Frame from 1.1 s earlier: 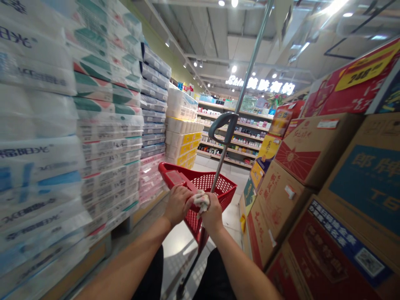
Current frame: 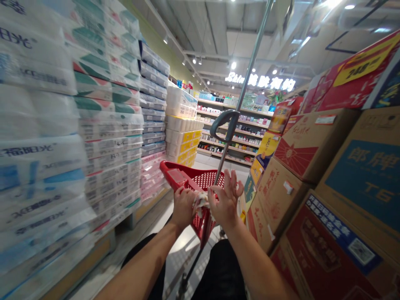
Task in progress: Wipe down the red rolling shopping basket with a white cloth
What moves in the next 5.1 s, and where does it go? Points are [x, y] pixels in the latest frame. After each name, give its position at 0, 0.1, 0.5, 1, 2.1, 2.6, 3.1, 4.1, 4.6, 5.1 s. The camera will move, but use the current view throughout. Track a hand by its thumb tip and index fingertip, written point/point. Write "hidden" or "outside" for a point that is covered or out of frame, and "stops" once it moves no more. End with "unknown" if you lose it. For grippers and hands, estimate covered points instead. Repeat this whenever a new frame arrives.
red rolling shopping basket: [201, 185] [201, 184] [201, 184] [199, 188] [209, 195] [219, 199] [216, 201] [216, 203] stops
white patterned cloth: [201, 202] [200, 201] [203, 202] [188, 201] [177, 196] [195, 191] [194, 184] [202, 189] [205, 190] [208, 181]
left hand: [198, 200]/[200, 197] [198, 201]/[200, 198] [198, 201]/[200, 198] [183, 200]/[182, 198] [171, 192]/[174, 189] [193, 181]/[196, 179] [197, 190]/[196, 179] [195, 190]/[202, 179] [198, 188]/[204, 178] [202, 185]/[209, 175]
right hand: [211, 190]/[209, 190] [210, 192]/[208, 193] [218, 191]/[217, 183] [201, 200]/[199, 199] [187, 207]/[193, 207] [197, 205]/[202, 208] [194, 208]/[200, 209] [194, 213]/[194, 199] [197, 214]/[197, 201] [203, 211]/[200, 202]

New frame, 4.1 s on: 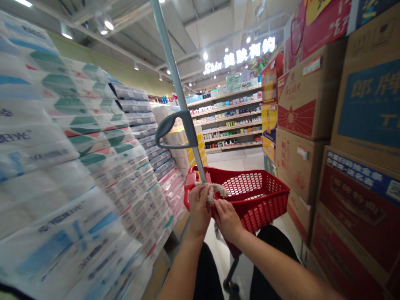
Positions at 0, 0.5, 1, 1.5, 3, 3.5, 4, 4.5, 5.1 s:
white patterned cloth: [212, 192] [215, 191] [214, 183] [215, 180] [219, 194] [218, 193] [219, 201] [222, 207] [223, 210]
left hand: [207, 194]/[209, 182] [209, 192]/[211, 181] [211, 188]/[213, 177] [211, 185]/[211, 173] [215, 197]/[218, 187] [214, 195]/[215, 186] [213, 205]/[215, 192] [217, 208]/[216, 197] [219, 212]/[218, 202]
right hand: [218, 214]/[213, 201] [220, 214]/[216, 202] [225, 209]/[218, 203] [224, 211]/[219, 203] [225, 213]/[220, 206] [226, 213]/[220, 206] [226, 214]/[220, 206] [225, 218]/[223, 204] [226, 219]/[226, 203]

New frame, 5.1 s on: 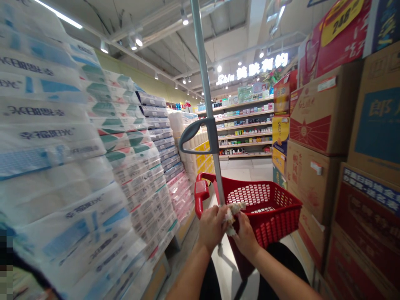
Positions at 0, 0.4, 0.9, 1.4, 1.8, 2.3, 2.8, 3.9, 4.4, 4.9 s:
red rolling shopping basket: [248, 210] [247, 210] [246, 211] [246, 210] [246, 210] [247, 204] [246, 206] [245, 214] [242, 220] [243, 223]
white patterned cloth: [231, 217] [231, 219] [231, 221] [231, 221] [230, 220] [234, 205] [217, 198] [211, 175] [212, 190] [216, 201]
left hand: [227, 218]/[227, 208] [228, 220]/[227, 210] [230, 221]/[228, 209] [228, 221]/[229, 207] [229, 223]/[228, 209] [222, 213]/[224, 201] [221, 210]/[220, 207] [213, 211]/[214, 218] stops
right hand: [233, 227]/[234, 211] [231, 226]/[234, 211] [232, 227]/[230, 215] [230, 230]/[230, 215] [229, 229]/[229, 217] [235, 212]/[236, 200] [226, 206]/[220, 196] [217, 179]/[210, 171] [217, 189]/[212, 181] [223, 204]/[216, 198]

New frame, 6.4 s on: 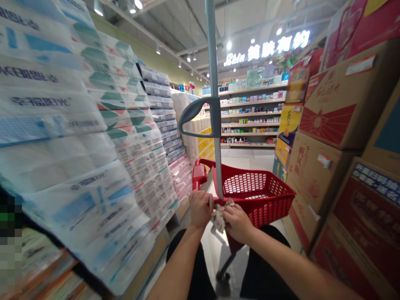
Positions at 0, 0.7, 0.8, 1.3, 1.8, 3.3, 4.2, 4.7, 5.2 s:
white patterned cloth: [219, 216] [220, 217] [221, 216] [217, 221] [220, 216] [221, 227] [231, 236] [229, 237] [223, 228]
right hand: [225, 221]/[221, 219] [226, 219]/[222, 217] [227, 220]/[222, 218] [224, 224]/[218, 219] [225, 220]/[220, 216] [229, 232]/[222, 225] [235, 240]/[228, 233] [234, 239]/[227, 233] [230, 232]/[223, 224]

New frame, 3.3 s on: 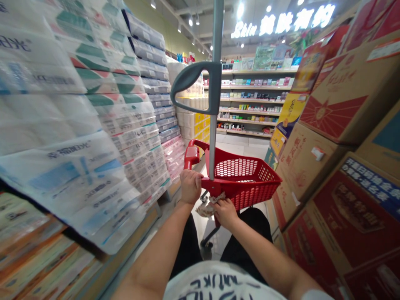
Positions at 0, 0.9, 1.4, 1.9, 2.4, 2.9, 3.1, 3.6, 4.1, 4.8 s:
white patterned cloth: [208, 206] [217, 215] [215, 215] [211, 208] [210, 199] [209, 201] stops
right hand: [215, 211]/[210, 204] [220, 218]/[215, 212] [219, 217]/[213, 212] [216, 211]/[210, 204] [215, 206]/[209, 197] stops

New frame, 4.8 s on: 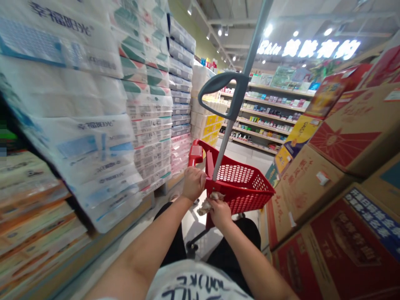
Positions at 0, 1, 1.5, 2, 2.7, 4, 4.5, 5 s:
red rolling shopping basket: [227, 182] [228, 182] [227, 181] [227, 181] [230, 181] [231, 174] [231, 178] [232, 179]
white patterned cloth: [208, 203] [211, 193] [213, 188] [214, 186] [213, 184] [213, 168] [214, 175] [214, 181]
left hand: [205, 175]/[206, 179] [204, 175]/[206, 179] [204, 174]/[206, 179] [204, 179]/[206, 183] [207, 171]/[204, 177] [211, 162]/[209, 162] [210, 164]/[208, 165] [212, 164]/[207, 166]
right hand: [213, 207]/[207, 198] [216, 198]/[216, 183] [218, 193]/[216, 180] [218, 188]/[214, 184] [220, 186]/[214, 179] [215, 170]/[215, 168] [215, 176]/[214, 173] [216, 180]/[216, 174]

